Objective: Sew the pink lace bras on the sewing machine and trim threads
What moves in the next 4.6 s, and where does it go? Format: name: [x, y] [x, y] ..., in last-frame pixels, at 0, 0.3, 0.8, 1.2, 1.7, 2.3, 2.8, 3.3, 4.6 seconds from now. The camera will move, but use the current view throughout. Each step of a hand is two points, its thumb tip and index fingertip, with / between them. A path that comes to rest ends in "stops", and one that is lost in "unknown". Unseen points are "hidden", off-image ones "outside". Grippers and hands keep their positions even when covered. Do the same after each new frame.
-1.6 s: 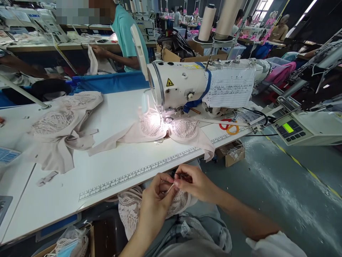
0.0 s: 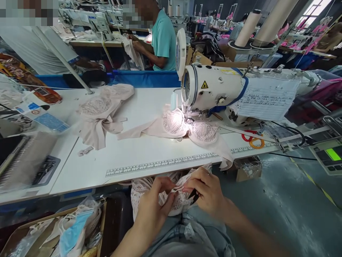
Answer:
pink lace bra: [176, 198] [188, 211] [185, 215] [181, 230] [148, 246] [188, 174] [188, 174] [188, 174] hidden
black thread snips: [193, 195] [206, 200] [211, 184] [211, 184] [201, 191] [206, 150] [207, 123] [198, 132] [194, 133]
left hand: [172, 192]/[173, 186] [177, 201]/[174, 209] [174, 192]/[155, 199] [165, 195]/[148, 203] [126, 239]/outside [176, 156]/[179, 161] [178, 136]/[181, 136] [175, 133]/[183, 131] [172, 124]/[181, 126]
right hand: [190, 183]/[184, 190] [201, 192]/[197, 196] [199, 190]/[212, 194] [205, 197]/[214, 195] [193, 213]/[203, 207] [202, 143]/[196, 144] [200, 122]/[199, 125] [201, 128]/[188, 127] [199, 131]/[191, 130]

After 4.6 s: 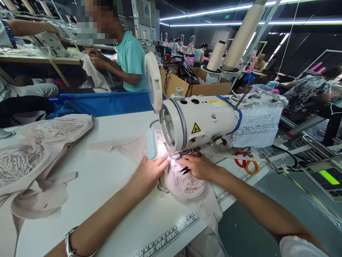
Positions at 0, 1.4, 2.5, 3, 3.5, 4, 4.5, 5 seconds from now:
pink lace bra: [170, 170] [169, 175] [165, 178] [160, 176] [167, 177] [164, 176] [163, 175] [162, 173]
left hand: [155, 166]/[167, 164] [158, 167]/[168, 163] [168, 168]/[173, 171] [185, 217]/[195, 219] [170, 175]/[175, 177] [169, 172]/[175, 173] [168, 170]/[174, 171] [168, 173]/[169, 166]
right hand: [190, 166]/[181, 167] [186, 167]/[174, 164] [187, 165]/[177, 170] stops

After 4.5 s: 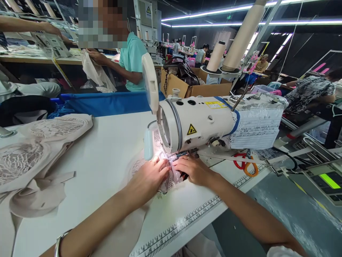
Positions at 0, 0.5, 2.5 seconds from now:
pink lace bra: [160, 176] [160, 174] [130, 155]
pink lace bra: [38, 145] [38, 145] outside
black thread snips: [184, 176] [185, 177] [197, 190]
left hand: [166, 171]/[172, 172] [166, 174]/[167, 167] [28, 175]/[24, 170]
right hand: [183, 167]/[173, 170] [182, 167]/[175, 171] [202, 185]/[189, 194]

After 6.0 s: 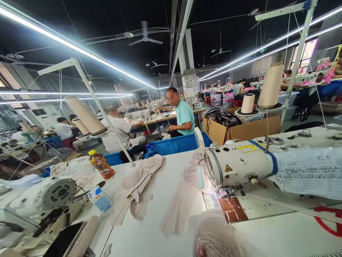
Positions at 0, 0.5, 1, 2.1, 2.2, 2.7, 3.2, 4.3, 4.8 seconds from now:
pink lace bra: hidden hidden [210, 244] [239, 242] [239, 243] [241, 248] outside [243, 255] [247, 254]
black thread snips: hidden hidden outside [228, 204] [229, 203] [228, 204] [226, 209] [225, 213] [228, 210]

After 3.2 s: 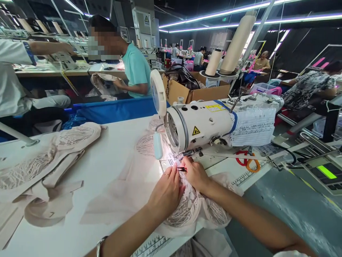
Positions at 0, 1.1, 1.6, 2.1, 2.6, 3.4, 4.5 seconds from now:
pink lace bra: [197, 201] [194, 202] [197, 200] [192, 195] [186, 193] [183, 185] [181, 179]
black thread snips: [182, 169] [181, 173] [184, 170] [182, 171] [182, 169] [190, 175] [188, 171]
left hand: [184, 183]/[179, 172] [182, 180]/[178, 165] [180, 183]/[180, 171] [176, 189]/[181, 175] [176, 182]/[176, 177] [180, 184]/[181, 176] [181, 182]/[179, 170]
right hand: [184, 167]/[181, 166] [184, 169]/[176, 164] [187, 170]/[182, 167] [185, 167]/[178, 167] [187, 167]/[182, 168] [193, 174]/[180, 164] [189, 168]/[179, 166]

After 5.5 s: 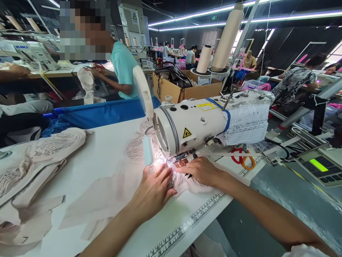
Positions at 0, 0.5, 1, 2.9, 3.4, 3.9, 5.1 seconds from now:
pink lace bra: [136, 150] [136, 150] [132, 148] outside outside hidden hidden
pink lace bra: [177, 182] [176, 175] [174, 174] [178, 175] stops
black thread snips: [189, 176] [187, 171] [194, 157] hidden hidden outside outside
left hand: [177, 186]/[174, 176] [171, 180]/[171, 170] [146, 152]/[150, 150] [105, 228]/[114, 209] outside outside outside
right hand: [190, 170]/[177, 170] [190, 165]/[175, 167] [192, 157]/[189, 152] outside unknown

